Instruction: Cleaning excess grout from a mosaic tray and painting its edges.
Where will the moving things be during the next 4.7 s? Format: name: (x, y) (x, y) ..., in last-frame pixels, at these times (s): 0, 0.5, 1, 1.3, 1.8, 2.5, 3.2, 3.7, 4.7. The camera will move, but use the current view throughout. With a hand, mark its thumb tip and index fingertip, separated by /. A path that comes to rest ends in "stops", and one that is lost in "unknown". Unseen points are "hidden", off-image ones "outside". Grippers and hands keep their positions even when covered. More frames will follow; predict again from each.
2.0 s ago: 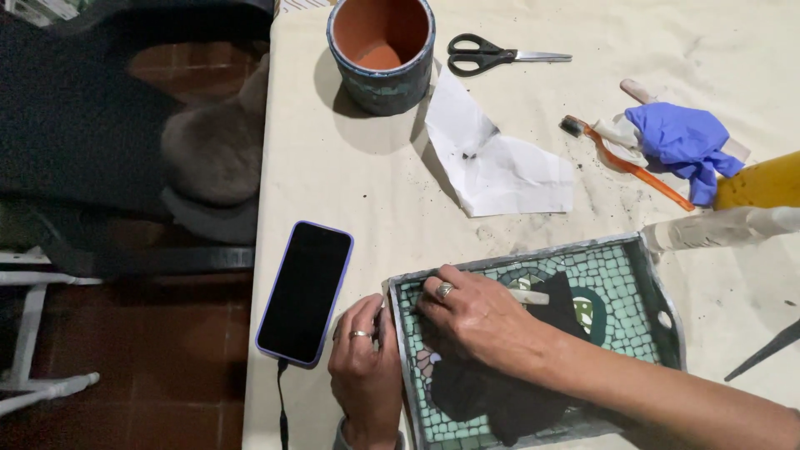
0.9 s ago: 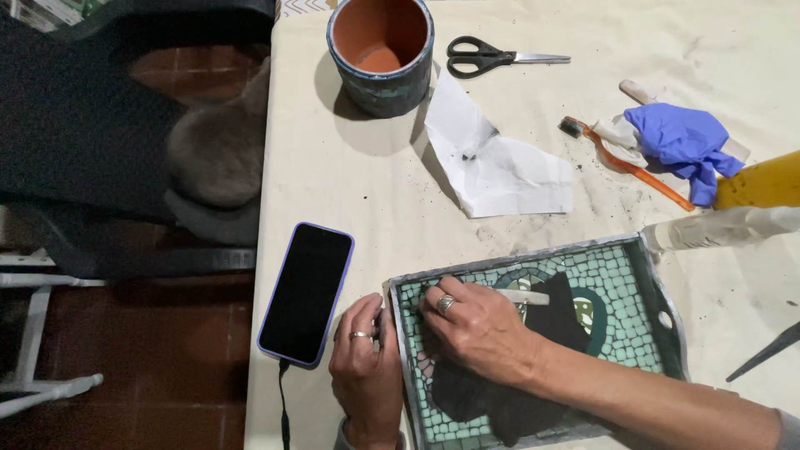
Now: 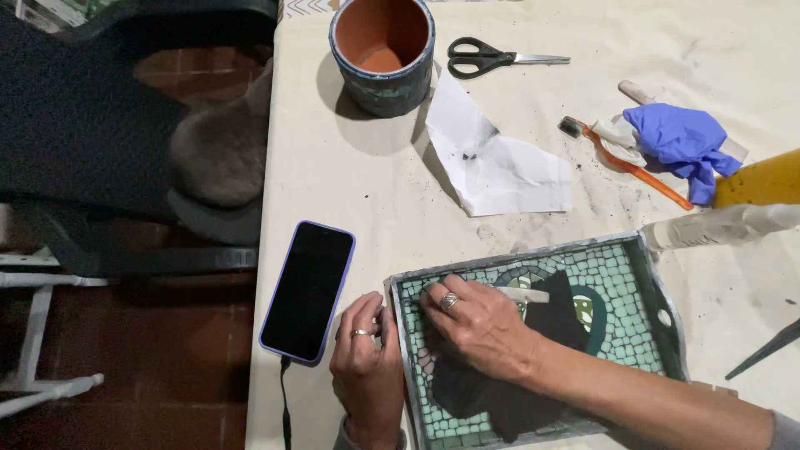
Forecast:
right hand: (434, 312)/(423, 297) (434, 305)/(421, 290) (432, 318)/(422, 291) (432, 323)/(419, 293) (432, 320)/(430, 306) (431, 317)/(427, 307) (435, 317)/(430, 310) (438, 323)/(434, 315) (434, 331)/(421, 302)

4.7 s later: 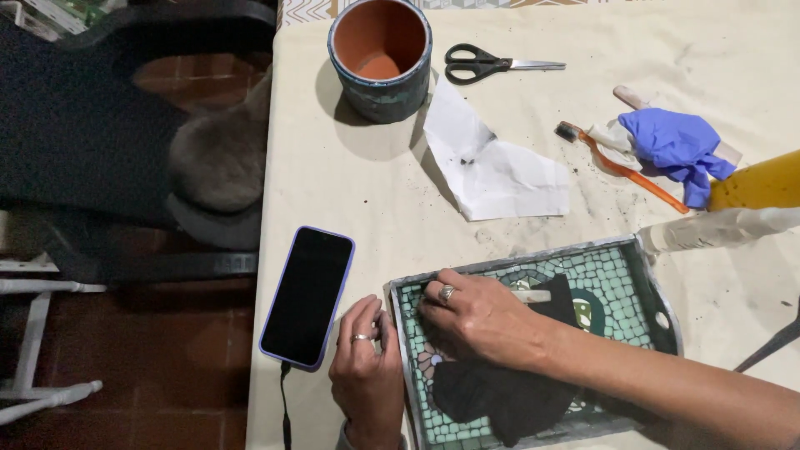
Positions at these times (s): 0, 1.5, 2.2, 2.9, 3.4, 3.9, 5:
green mosaic tray: (535, 342) (535, 342) (535, 342) (535, 342) (535, 342) (532, 338) (519, 327)
black cloth: (511, 384) (511, 384) (511, 384) (511, 384) (511, 384) (511, 384) (513, 357)
long slim metal scraping tool: hidden (501, 307) (524, 223) (587, 222) (676, 295) (687, 326) (566, 322)
left hand: (382, 322)/(374, 305) (398, 323)/(390, 306) (470, 236)/(463, 196) (506, 171)/(478, 164) (401, 295)/(370, 264) (404, 344)/(405, 318) (527, 388)/(533, 367)
right hand: (434, 333)/(420, 303) (505, 289)/(491, 277) (520, 211)/(521, 212) (574, 220)/(577, 215) (653, 307)/(666, 290) (671, 334)/(673, 301) (587, 342)/(583, 314)

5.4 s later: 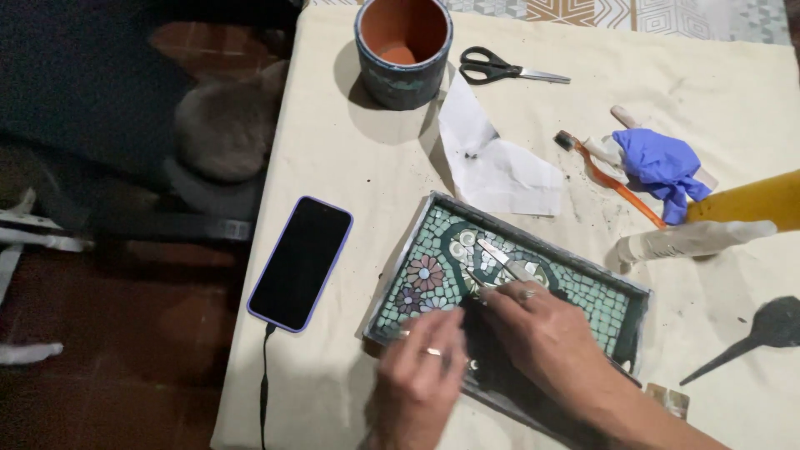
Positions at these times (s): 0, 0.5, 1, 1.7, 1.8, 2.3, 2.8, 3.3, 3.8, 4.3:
thin wooden skewer: (485, 290) (501, 288) (486, 309) (466, 338) (469, 334) (469, 339) (469, 336) (469, 337) (473, 340) (476, 331)
left hand: (449, 333)/(453, 312) (356, 298)/(347, 272) (351, 295)/(344, 271) (343, 301)/(338, 274) stops
right hand: (498, 319)/(487, 290) (493, 294)/(465, 290) (436, 325)/(426, 331) (397, 340)/(413, 341) (401, 334)/(413, 337) (401, 339)/(415, 343) (405, 326)/(417, 329) (406, 326)/(416, 327) (403, 332)/(419, 336) (409, 317)/(419, 322)

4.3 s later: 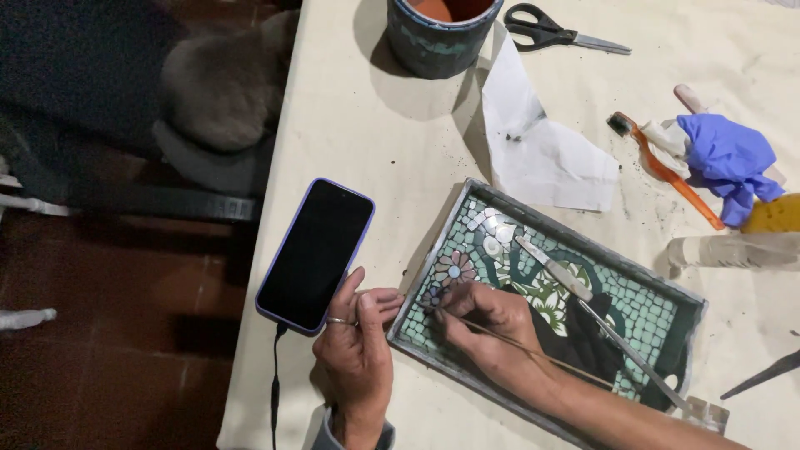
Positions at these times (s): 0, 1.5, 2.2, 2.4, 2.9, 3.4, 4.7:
right hand: (441, 322)/(453, 329) (451, 320)/(470, 328) (451, 310)/(472, 323) (452, 320)/(472, 326) (451, 318)/(472, 326) (452, 318)/(472, 328) (453, 323)/(481, 329)

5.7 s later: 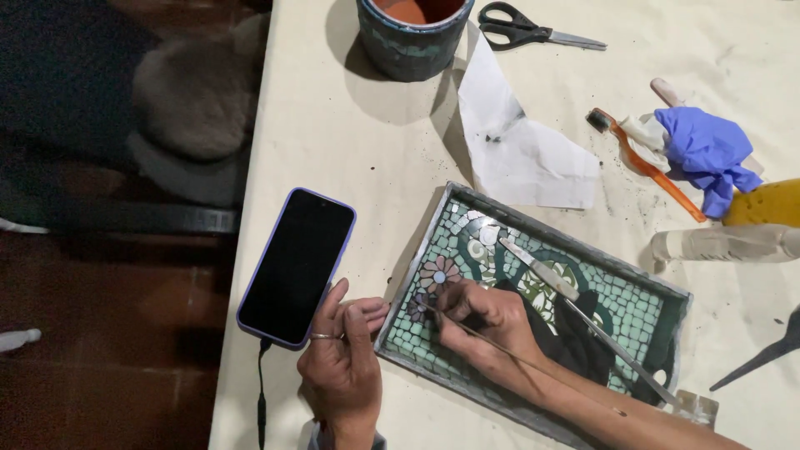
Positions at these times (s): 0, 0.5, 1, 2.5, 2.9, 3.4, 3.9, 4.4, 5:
thin wooden skewer: (521, 360) (518, 358) (527, 343) (524, 349) (522, 351) (526, 356) (528, 356) (527, 359) (539, 342)
right hand: (436, 324)/(464, 332) (437, 324)/(457, 333) (446, 330)/(464, 336) (444, 346)/(460, 348) (438, 341)/(457, 346) (445, 339)/(468, 344) (445, 342)/(462, 348) (447, 337)/(467, 342) (457, 338)/(471, 342)

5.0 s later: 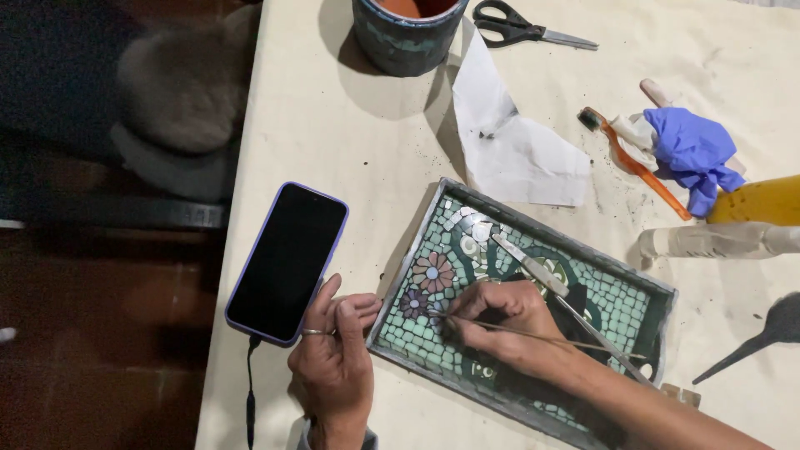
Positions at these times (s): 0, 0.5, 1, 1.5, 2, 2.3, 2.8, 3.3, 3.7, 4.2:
black cloth: (562, 323) (562, 323) (562, 323) (527, 329) (485, 336) (524, 353) (582, 346) stops
thin wooden skewer: (531, 335) (532, 352) (544, 394) (580, 393) (532, 397) (607, 423) (632, 351) (590, 363) (558, 373) (553, 398)
left hand: (346, 306)/(339, 277) (348, 305)/(338, 278) (349, 304)/(337, 277) (353, 307)/(344, 277) (370, 314)/(348, 281) (370, 315)/(353, 283) (367, 310)/(354, 281) stops
right hand: (451, 331)/(464, 336) (455, 341)/(478, 343) (446, 345)/(467, 345) (530, 371)/(524, 336) (457, 333)/(464, 323) (533, 393)/(560, 391) (529, 311)/(508, 289) (505, 351)/(521, 354) (467, 367)/(487, 372) (462, 372)/(483, 375)

